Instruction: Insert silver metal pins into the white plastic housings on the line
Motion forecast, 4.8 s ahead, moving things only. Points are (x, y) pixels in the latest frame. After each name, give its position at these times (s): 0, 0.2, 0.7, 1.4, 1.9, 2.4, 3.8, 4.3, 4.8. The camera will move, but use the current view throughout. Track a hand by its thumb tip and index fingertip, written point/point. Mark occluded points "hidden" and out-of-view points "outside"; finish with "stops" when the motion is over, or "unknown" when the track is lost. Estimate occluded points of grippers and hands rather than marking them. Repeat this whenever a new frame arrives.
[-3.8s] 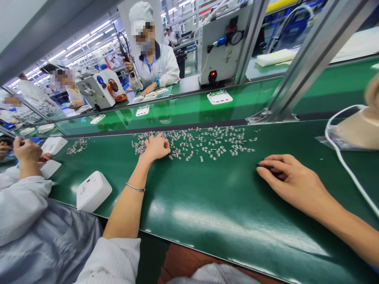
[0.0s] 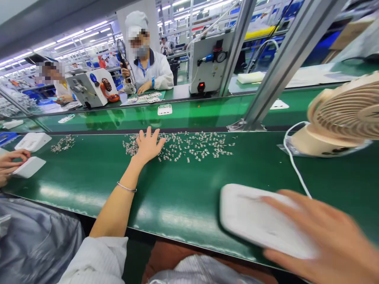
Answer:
white plastic housing: (266, 221) (209, 212) (171, 204) (182, 202) (184, 204) (184, 203) (89, 189) (89, 189) hidden
white plastic housing: hidden hidden (350, 202) (350, 202) (350, 202) (350, 202) (376, 200) (196, 204) (210, 207)
left hand: (165, 141)/(160, 131) (191, 202)/(193, 179) (205, 264)/(192, 224) (212, 216)/(195, 206) (214, 220)/(197, 202) (213, 220)/(198, 200) (194, 211)/(185, 185) (235, 250)/(211, 217) (241, 225)/(227, 199)
right hand: (250, 240)/(246, 200) (212, 224)/(201, 184) (194, 164)/(190, 169) (195, 186)/(196, 189) (192, 185)/(191, 193) (196, 194)/(190, 194) (350, 204)/outside (235, 138)/(235, 136) (243, 157)/(242, 160)

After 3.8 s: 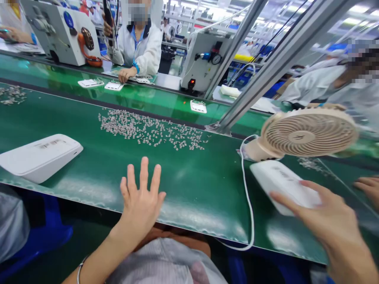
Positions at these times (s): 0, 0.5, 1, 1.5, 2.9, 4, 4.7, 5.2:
white plastic housing: (284, 186) (169, 183) (180, 188) (181, 187) (181, 185) (75, 156) (34, 142) (34, 142)
left hand: (164, 191)/(161, 166) (191, 222)/(178, 196) (199, 204)/(194, 182) (201, 200)/(191, 184) (203, 200)/(195, 182) (123, 168)/(106, 157) (130, 119)/(116, 116) (115, 109)/(117, 110)
right hand: (267, 190)/(283, 184) (209, 133)/(209, 132) (211, 151)/(210, 152) (195, 172)/(193, 172) (201, 177)/(192, 178) (195, 174)/(191, 173) (193, 175)/(190, 173) (191, 174)/(190, 173)

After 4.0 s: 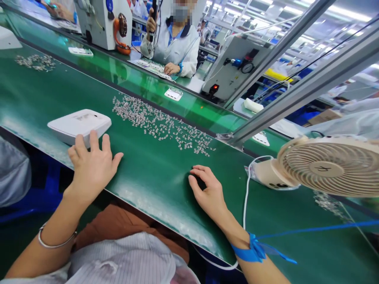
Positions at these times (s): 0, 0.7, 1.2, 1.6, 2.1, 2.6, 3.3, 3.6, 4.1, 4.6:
white plastic housing: (80, 126) (47, 104) (47, 104) (47, 104) (47, 104) (47, 104) hidden hidden hidden hidden
small silver metal pin: hidden hidden hidden hidden hidden (165, 119) (192, 166) (194, 165) (195, 164) (190, 158)
left hand: (121, 149)/(108, 135) (141, 106)/(129, 100) (129, 93)/(131, 95) (125, 102)/(128, 102) (124, 105)/(124, 106) (161, 119)/(163, 123) (190, 165)/(189, 168) (191, 164)/(190, 167) (191, 167)/(191, 169) (189, 161)/(186, 165)
right hand: (191, 176)/(188, 174) (188, 177)/(186, 174) (187, 175)/(186, 174) (187, 175)/(186, 174) (187, 176)/(186, 174) (189, 172)/(190, 169) (191, 168)/(187, 169) (191, 167)/(188, 171) (192, 167)/(189, 171) (210, 161)/(207, 164)

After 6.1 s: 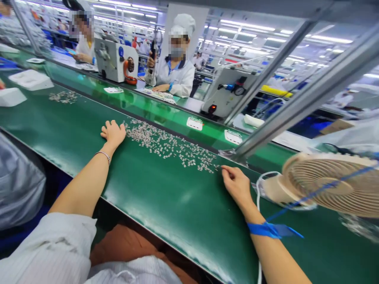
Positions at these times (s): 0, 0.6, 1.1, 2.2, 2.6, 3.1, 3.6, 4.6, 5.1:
left hand: (123, 125)/(116, 120) (144, 133)/(143, 126) (143, 135)/(147, 134) (142, 137)/(143, 140) (143, 134)/(144, 137) (142, 133)/(145, 134) (144, 142)/(141, 126) (144, 135)/(142, 126) (142, 133)/(144, 134)
right hand: (224, 170)/(218, 168) (226, 169)/(225, 171) stops

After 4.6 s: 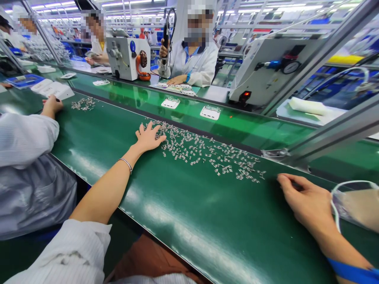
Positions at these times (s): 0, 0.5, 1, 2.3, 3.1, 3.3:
left hand: (165, 138)/(161, 127) (162, 135)/(164, 135) (159, 131)/(161, 133) (158, 126)/(160, 125) (165, 128)/(165, 123) (162, 126)/(161, 119)

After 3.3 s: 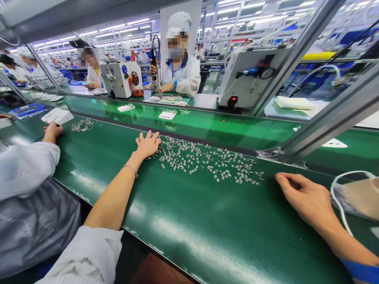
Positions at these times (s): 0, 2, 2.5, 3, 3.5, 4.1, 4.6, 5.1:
white plastic housing: hidden hidden hidden (254, 251) (247, 245) stops
small silver metal pin: hidden hidden hidden (164, 147) (244, 190) (269, 205) (271, 187) (246, 177)
left hand: (159, 139)/(158, 133) (148, 143)/(144, 138) (152, 148)/(149, 147) (165, 148)/(164, 153) (235, 179)/(235, 187) (238, 180)/(234, 189) (258, 183)/(258, 187) (232, 175)/(234, 177)

